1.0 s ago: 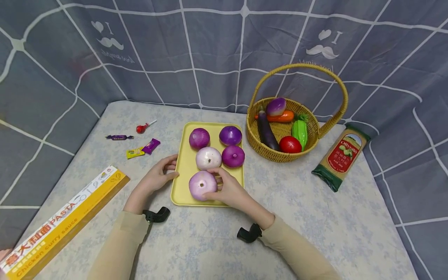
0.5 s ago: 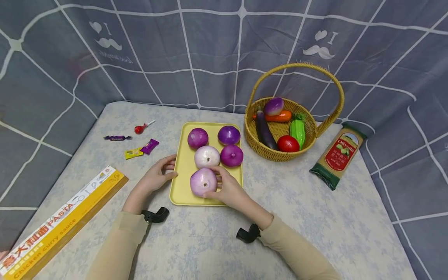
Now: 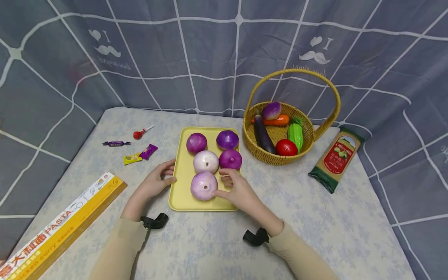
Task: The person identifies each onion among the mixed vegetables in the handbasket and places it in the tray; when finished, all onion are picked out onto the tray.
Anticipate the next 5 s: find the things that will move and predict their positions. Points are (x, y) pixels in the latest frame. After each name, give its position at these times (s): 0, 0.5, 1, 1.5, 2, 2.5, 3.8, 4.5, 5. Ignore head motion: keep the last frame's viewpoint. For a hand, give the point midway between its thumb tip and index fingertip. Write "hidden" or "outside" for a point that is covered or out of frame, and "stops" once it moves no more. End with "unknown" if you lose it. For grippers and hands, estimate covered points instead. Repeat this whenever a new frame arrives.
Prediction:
dark purple onion: (272, 110) (272, 110) (272, 110) (272, 110) (271, 111) (271, 111) (267, 131) (240, 177) (233, 187)
right hand: (213, 182) (244, 143) (272, 106) (276, 103) (276, 108) (272, 110) (270, 133) (243, 177) (235, 186)

